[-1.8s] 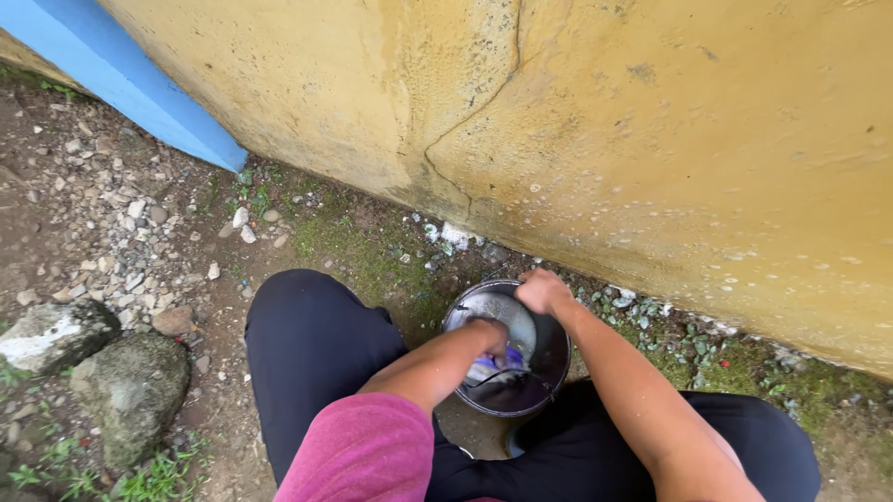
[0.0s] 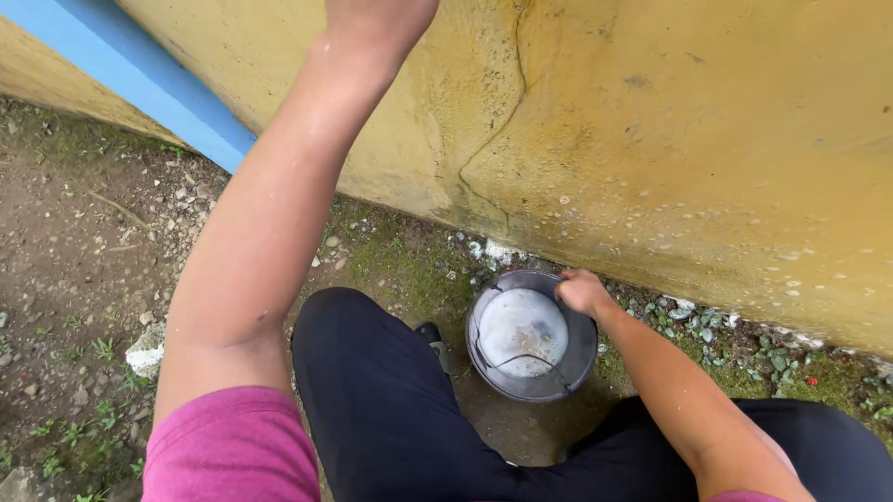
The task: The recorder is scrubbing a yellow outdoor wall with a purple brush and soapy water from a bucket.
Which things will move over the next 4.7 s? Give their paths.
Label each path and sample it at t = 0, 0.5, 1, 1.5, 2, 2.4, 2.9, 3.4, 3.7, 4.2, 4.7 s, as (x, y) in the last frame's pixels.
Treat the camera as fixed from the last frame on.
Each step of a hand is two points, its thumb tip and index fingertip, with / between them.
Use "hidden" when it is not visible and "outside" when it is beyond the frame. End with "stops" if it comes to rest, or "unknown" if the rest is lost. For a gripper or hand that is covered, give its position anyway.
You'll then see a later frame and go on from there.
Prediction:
purple scrub brush: hidden hidden (496, 35) (458, 119) (458, 165) (459, 150) (459, 129) (493, 112) hidden hidden hidden
yellow-green bucket with dark interior and wire handle: (532, 336) (533, 327) (539, 321) (535, 310) (536, 317) (538, 311) (540, 307) (538, 314) stops
right hand: (557, 295)/(561, 279) (561, 283)/(562, 278) (566, 276)/(569, 273) (569, 272)/(573, 270) (568, 266)/(571, 255) (565, 267)/(571, 265) (565, 264)/(569, 258) (565, 270)/(568, 264) (565, 271)/(567, 260) (569, 278)/(570, 269) (573, 269)/(570, 265)

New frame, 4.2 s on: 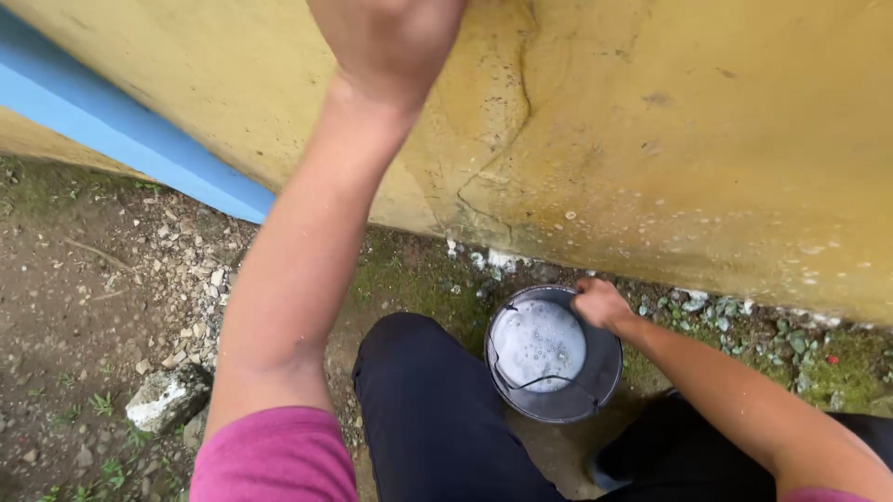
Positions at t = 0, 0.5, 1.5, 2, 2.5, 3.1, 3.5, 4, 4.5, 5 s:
purple scrub brush: hidden hidden (474, 86) (461, 177) (495, 21) (468, 161) (453, 183) (445, 195) (459, 209) (461, 205)
yellow-green bucket with dark interior and wire handle: (554, 353) (555, 347) (552, 336) (553, 331) (551, 345) (558, 340) (554, 336) (554, 342) (555, 343) (557, 336)
left hand: (453, 21)/outside outside (478, 88)/(490, 51) (475, 182)/(491, 156) (513, 2)/(509, 9) (477, 164)/(472, 153) (469, 190)/(459, 176) (464, 198)/(443, 184) (480, 208)/(463, 190) (473, 214)/(462, 196)
right hand: (576, 302)/(576, 290) (579, 293)/(575, 287) (575, 286)/(571, 274) (580, 283)/(574, 275) (576, 293)/(571, 282) (582, 289)/(582, 281) stops

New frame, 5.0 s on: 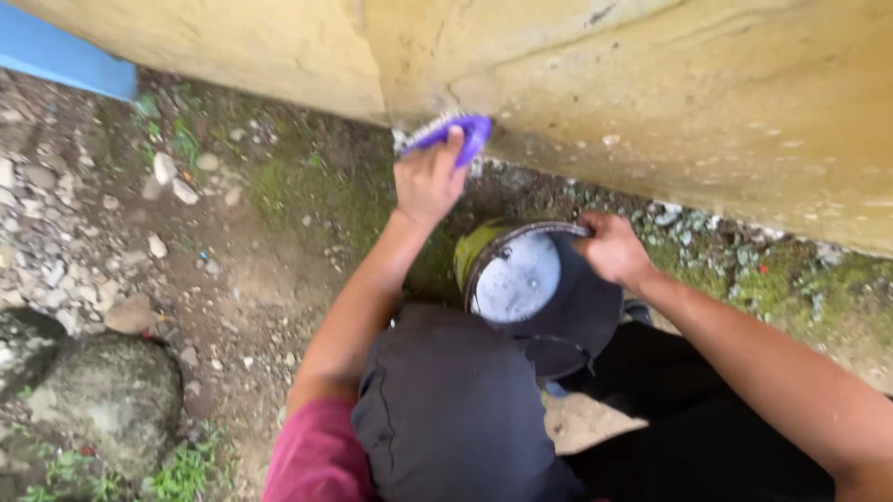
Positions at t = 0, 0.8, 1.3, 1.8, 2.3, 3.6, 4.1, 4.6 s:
purple scrub brush: (448, 137) (480, 144) (477, 136) (502, 152) (490, 156) (524, 150) (499, 135) (485, 143)
yellow-green bucket with dark interior and wire handle: (540, 297) (535, 298) (531, 287) (531, 299) (529, 298) (538, 282) (533, 270) (529, 273)
left hand: (463, 150)/(454, 125) (518, 151)/(499, 158) (507, 152)/(500, 160) (544, 183)/(520, 176) (529, 173)/(524, 163) (552, 180)/(560, 158) (527, 154)/(527, 145) (514, 162)/(517, 153)

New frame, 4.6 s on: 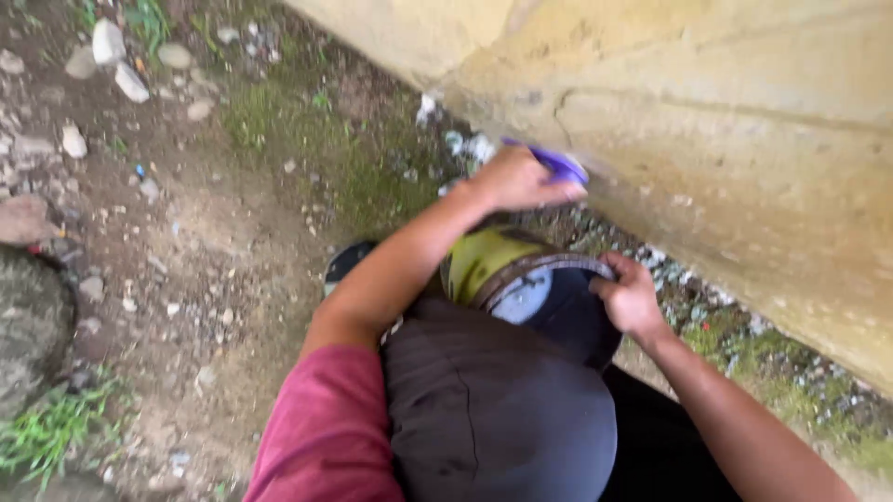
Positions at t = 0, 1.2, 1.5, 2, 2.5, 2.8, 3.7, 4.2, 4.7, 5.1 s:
purple scrub brush: (547, 159) (558, 150) (521, 140) (528, 153) (509, 122) (572, 166) (577, 149) (567, 188) (550, 166) (566, 162)
yellow-green bucket with dark interior and wire handle: (537, 291) (539, 273) (534, 282) (539, 280) (533, 270) (543, 290) (541, 281) (547, 305) (544, 287) (546, 279)
left hand: (577, 188)/(572, 177) (596, 206)/(584, 187) (564, 185)/(551, 174) (576, 193)/(559, 184) (552, 174)/(536, 168) (599, 202)/(601, 180) (602, 200)/(602, 174) (590, 204)/(586, 187) (580, 206)/(577, 188) (600, 220)/(593, 197)

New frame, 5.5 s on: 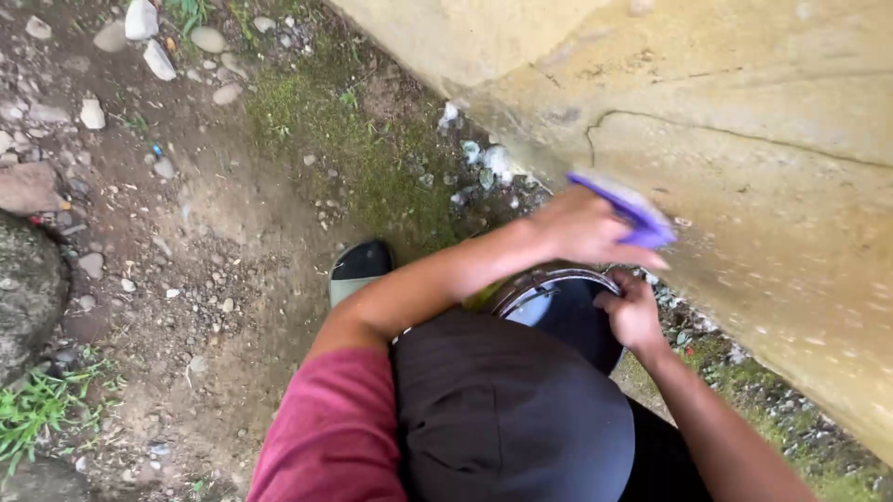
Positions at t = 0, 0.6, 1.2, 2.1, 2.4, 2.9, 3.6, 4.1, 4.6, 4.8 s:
purple scrub brush: (624, 208) (609, 199) (560, 184) (575, 169) (591, 169) (579, 186) (589, 353) (516, 322) (526, 337) (535, 351)
yellow-green bucket with dark interior and wire handle: (555, 307) (551, 314) (550, 299) (551, 298) (552, 303) (548, 312) (539, 323) (545, 329) (549, 338) (545, 338)
left hand: (631, 261)/(604, 240) (625, 235)/(625, 218) (597, 219)/(580, 212) (599, 198)/(591, 197) (606, 194)/(587, 200) (602, 211)/(600, 201) (576, 388)/(557, 360) (509, 345)/(503, 337) (513, 351)/(513, 343) (528, 351)/(526, 344)
right hand: (602, 310)/(604, 301) (606, 311)/(605, 305) (603, 310)/(606, 304) (607, 308)/(611, 296) (604, 306)/(604, 293) (605, 307)/(610, 301) (583, 290)/(573, 274) (594, 293)/(580, 274) stops

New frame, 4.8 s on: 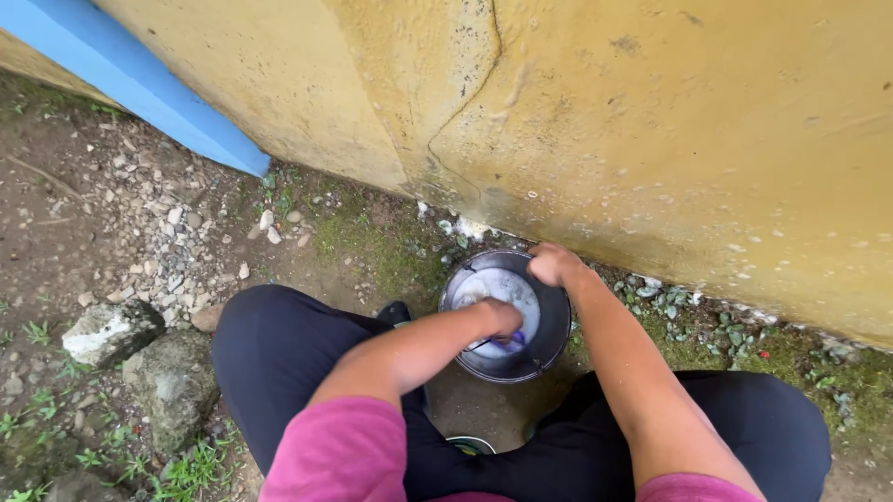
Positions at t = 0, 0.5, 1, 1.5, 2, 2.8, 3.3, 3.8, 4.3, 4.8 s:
purple scrub brush: (511, 336) (496, 207) (469, 186) (479, 188) (487, 194) (477, 204) (461, 204) (475, 211) (488, 209) (483, 218)
left hand: (502, 336)/(503, 332) (513, 214)/(500, 221) (481, 187)/(479, 191) (491, 201)/(483, 210) (498, 214)/(490, 216) (491, 224)/(480, 223) (477, 227)/(471, 226) (493, 220)/(482, 219) (494, 237)/(489, 234) (491, 235)/(484, 234)

